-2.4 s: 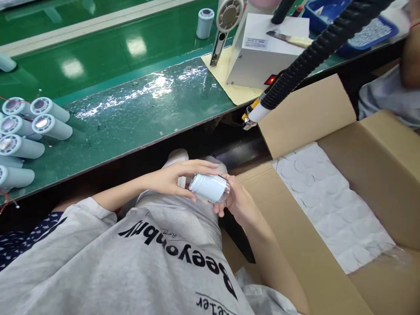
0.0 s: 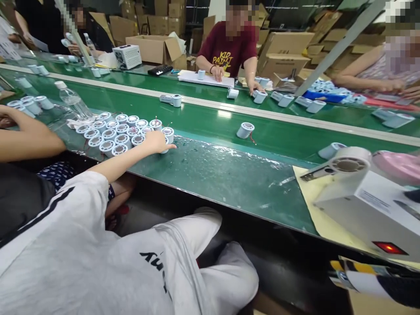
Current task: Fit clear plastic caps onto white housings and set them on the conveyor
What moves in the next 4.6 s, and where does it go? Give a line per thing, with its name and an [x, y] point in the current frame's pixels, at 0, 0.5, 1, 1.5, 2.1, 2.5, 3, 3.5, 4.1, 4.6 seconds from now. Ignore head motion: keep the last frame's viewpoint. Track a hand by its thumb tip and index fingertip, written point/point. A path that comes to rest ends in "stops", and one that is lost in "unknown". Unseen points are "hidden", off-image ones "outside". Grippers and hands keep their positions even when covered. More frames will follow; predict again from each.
white cylindrical housing: [159, 143] [209, 211] [226, 243] [228, 257] [240, 269] [239, 276] stops
clear plastic cap: hidden [241, 266] [260, 286] [244, 281] [254, 292] [254, 299] [253, 297] [250, 300] [251, 295] [257, 301]
left hand: [175, 146]/[162, 143] [218, 199]/[216, 211] [238, 235]/[232, 242] [234, 271]/[238, 260] [230, 283]/[252, 262] [221, 288]/[260, 276] [217, 286]/[256, 277] [218, 288]/[257, 281] [222, 288]/[253, 278] [220, 288]/[258, 273]

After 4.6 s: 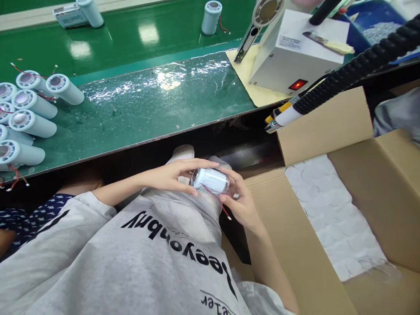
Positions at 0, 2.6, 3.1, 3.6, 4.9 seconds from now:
white cylindrical housing: [209, 180] [171, 32] stops
white cylindrical housing: [65, 88] [65, 88] [56, 95] [102, 98] [204, 171]
clear plastic cap: hidden hidden hidden [231, 174] [220, 177]
left hand: [199, 198]/[220, 166] [153, 63]/[147, 40] [81, 96]/[58, 94] [107, 87]/[116, 93] [200, 184]/[213, 158]

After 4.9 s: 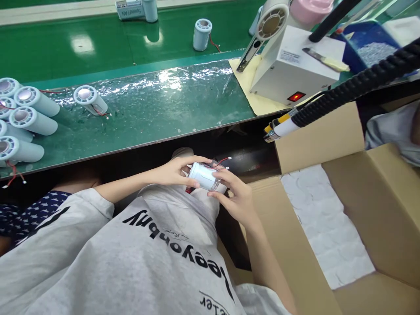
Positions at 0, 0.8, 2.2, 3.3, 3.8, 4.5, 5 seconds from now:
white cylindrical housing: [204, 177] [204, 182] [205, 182] [172, 20] [183, 28] stops
white cylindrical housing: [90, 100] [90, 100] [90, 100] [90, 100] [90, 100] [132, 133] [195, 171]
left hand: [200, 189]/[213, 163] [195, 199]/[216, 171] [200, 192]/[213, 168] [185, 44]/[174, 27] [130, 46]/[115, 58] [137, 123]/[142, 129] [202, 176]/[203, 165]
right hand: [207, 191]/[210, 175] [214, 190]/[214, 175] [209, 195]/[205, 186] unknown

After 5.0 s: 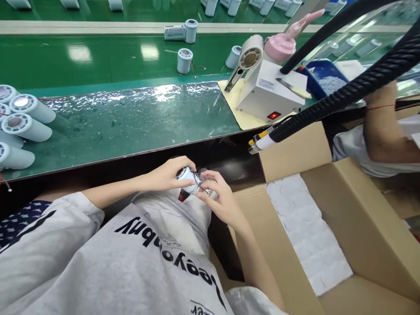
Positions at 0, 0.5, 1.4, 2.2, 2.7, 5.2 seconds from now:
white cylindrical housing: [188, 179] [196, 186] [213, 176] [245, 152] [233, 190] hidden
clear plastic cap: [208, 188] [212, 189] [222, 184] [244, 163] [234, 198] hidden
left hand: [195, 184]/[196, 173] [193, 200]/[206, 176] [207, 187]/[217, 163] [239, 158]/[240, 145] [215, 203]/[238, 181] unknown
right hand: [197, 190]/[197, 193] [213, 187]/[209, 188] [217, 189]/[221, 177] [240, 165]/[242, 157] [225, 203]/[231, 190] [318, 237]/[336, 241]

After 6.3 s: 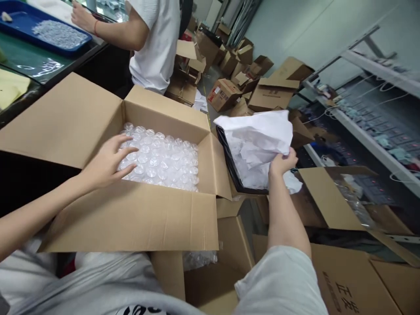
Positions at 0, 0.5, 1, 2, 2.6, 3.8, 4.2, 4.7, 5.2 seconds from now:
white paper sheet: [257, 140] [256, 157] stops
clear plastic film: [161, 160] [161, 160] [161, 160] [158, 162] [153, 158] [153, 158] [154, 161] [157, 158] [158, 158]
left hand: [133, 163]/[135, 152] [139, 177]/[144, 156] [143, 163]/[150, 152] unknown
right hand: [279, 156]/[281, 148] [238, 168]/[242, 165] [208, 142]/[203, 144] [155, 155]/[157, 156] [153, 155]/[156, 157] [163, 159]/[165, 161] [162, 154]/[163, 157] [173, 172]/[174, 166] [172, 159]/[174, 161]

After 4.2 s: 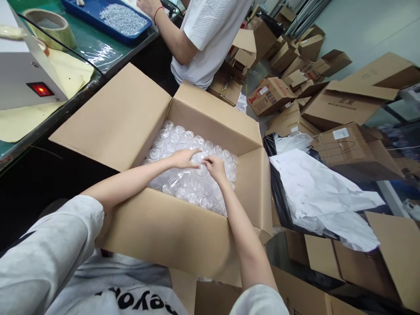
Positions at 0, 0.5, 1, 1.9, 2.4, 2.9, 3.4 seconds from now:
clear plastic film: [195, 171] [198, 167] [198, 166] [199, 166] [197, 168] [202, 166] [197, 169]
left hand: [199, 166]/[200, 156] [194, 149]/[189, 151] [193, 149]/[192, 149] [197, 143]/[199, 141] [175, 156]/[173, 150] unknown
right hand: [199, 160]/[199, 163] [206, 181]/[208, 174] [206, 166]/[208, 168] [216, 180]/[217, 177] [221, 169]/[222, 172] [244, 161]/[242, 161] [222, 180]/[225, 174]

